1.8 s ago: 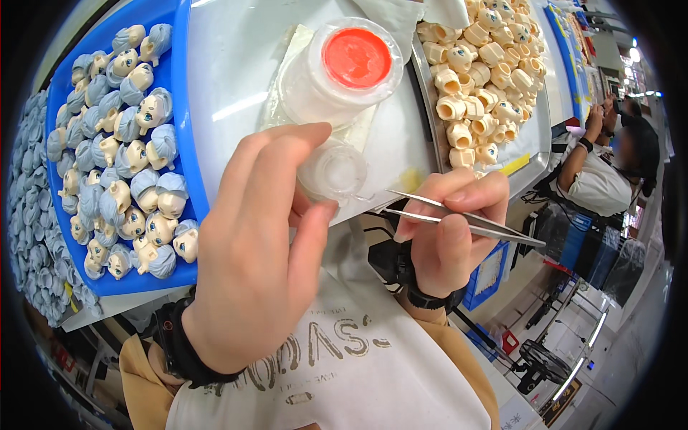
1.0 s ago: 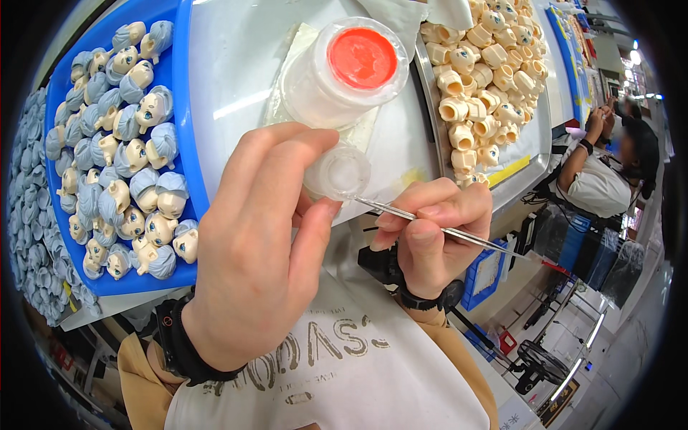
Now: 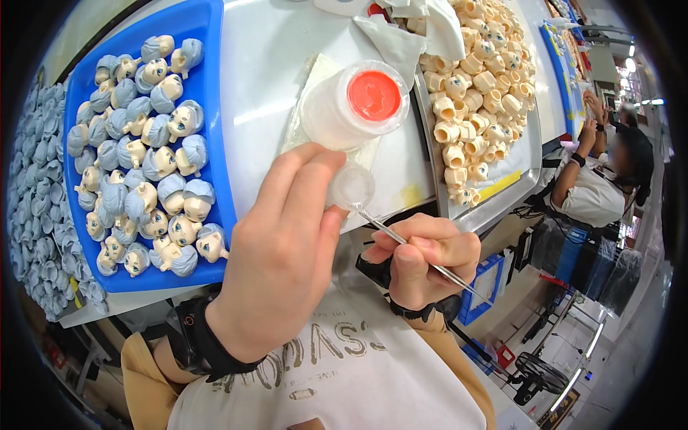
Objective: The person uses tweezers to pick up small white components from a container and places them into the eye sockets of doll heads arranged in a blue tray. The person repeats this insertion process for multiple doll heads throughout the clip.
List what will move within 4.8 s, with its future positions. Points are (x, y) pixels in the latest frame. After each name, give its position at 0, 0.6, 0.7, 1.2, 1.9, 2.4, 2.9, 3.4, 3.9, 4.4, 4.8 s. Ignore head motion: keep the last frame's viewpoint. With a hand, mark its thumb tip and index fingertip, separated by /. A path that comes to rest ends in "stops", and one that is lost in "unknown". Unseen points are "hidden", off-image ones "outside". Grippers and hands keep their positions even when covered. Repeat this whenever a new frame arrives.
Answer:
metal tweezers: (424, 258) (437, 271) (449, 274) (479, 242) (413, 278) (398, 254) (489, 268) (414, 268) stops
left hand: (323, 212)/(335, 161) (331, 213)/(336, 161) (329, 211)/(338, 160) (329, 209)/(340, 160) (153, 306)/(92, 196) (211, 285)/(212, 253) (262, 261)/(267, 211) (316, 251)/(324, 172) (314, 227)/(326, 163) (312, 232)/(325, 166) (312, 231)/(323, 169)
right hand: (392, 254)/(426, 240) (388, 253)/(434, 251) (394, 251)/(440, 249) (466, 229)/(493, 234) (345, 284)/(373, 263) (332, 245)/(361, 236) (456, 259)/(495, 238) (352, 234)/(404, 218) (353, 221)/(396, 214) (368, 215)/(408, 220) (358, 218)/(395, 216)

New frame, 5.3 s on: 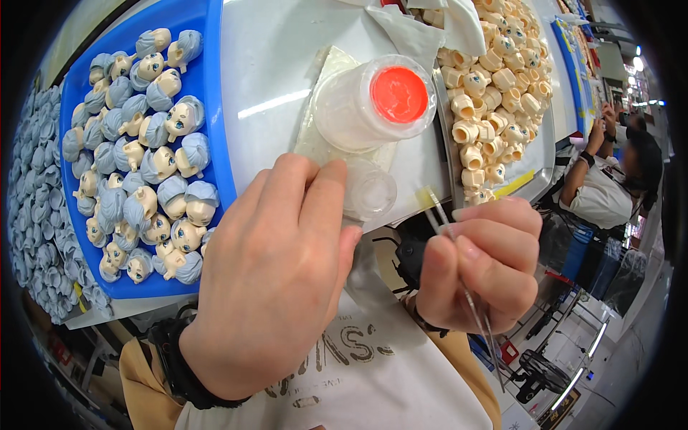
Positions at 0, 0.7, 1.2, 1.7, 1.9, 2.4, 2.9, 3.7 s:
metal tweezers: (467, 288) (431, 279) (434, 275) (441, 287) (431, 286) (451, 300) (426, 290) (428, 290)
right hand: (421, 228)/(466, 243) (378, 218)/(414, 226) (366, 231)/(420, 234) (369, 232)/(419, 233) (384, 218)/(417, 232) (390, 214)/(430, 227) (358, 226)/(403, 229) (366, 225)/(406, 231)

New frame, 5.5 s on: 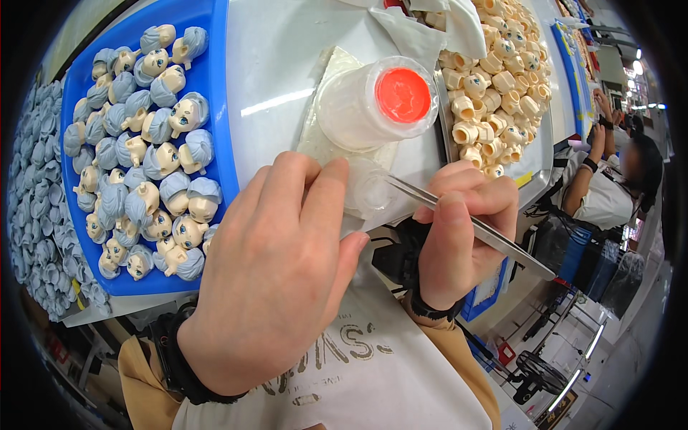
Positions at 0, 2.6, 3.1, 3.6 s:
right hand: (434, 200)/(460, 203) (423, 207)/(456, 211) (415, 200)/(443, 203) (412, 217)/(445, 223)

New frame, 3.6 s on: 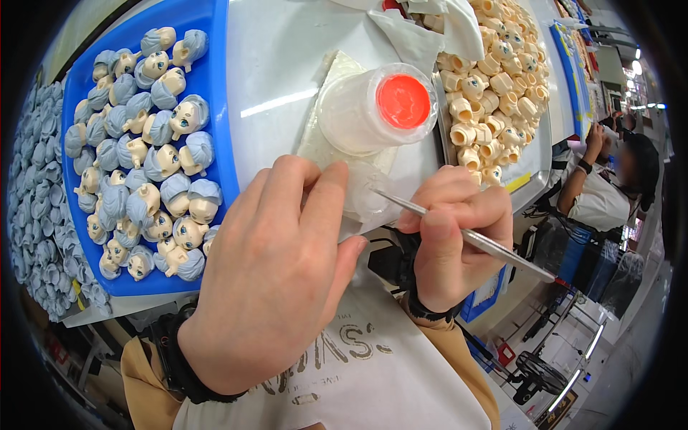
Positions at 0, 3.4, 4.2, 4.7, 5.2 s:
metal tweezers: (464, 233) (457, 242) (401, 297) (381, 291) (367, 280)
left hand: (337, 245)/(340, 171) (336, 246)/(340, 170) (251, 351)/(211, 232) (235, 347)/(200, 280) (235, 344)/(197, 282)
right hand: (408, 217)/(442, 222) (388, 214)/(433, 218) (342, 279)/(375, 269) (331, 251)/(354, 256) (354, 258)/(341, 259)

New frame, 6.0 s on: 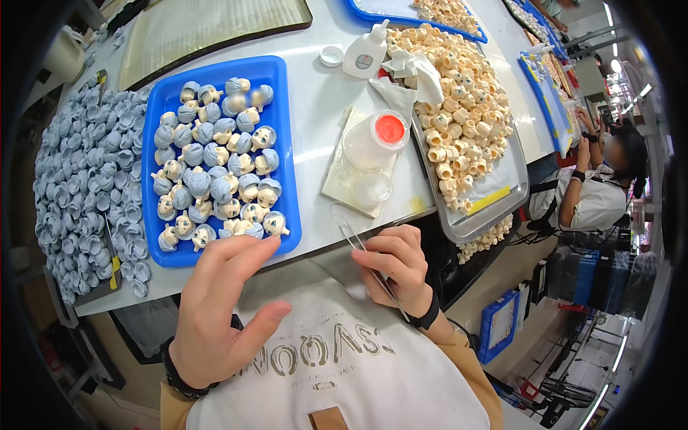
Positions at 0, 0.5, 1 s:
metal tweezers: (374, 271) (391, 255) (409, 270)
right hand: (367, 262)/(359, 254) (365, 249)/(377, 238) (385, 261)/(404, 250)

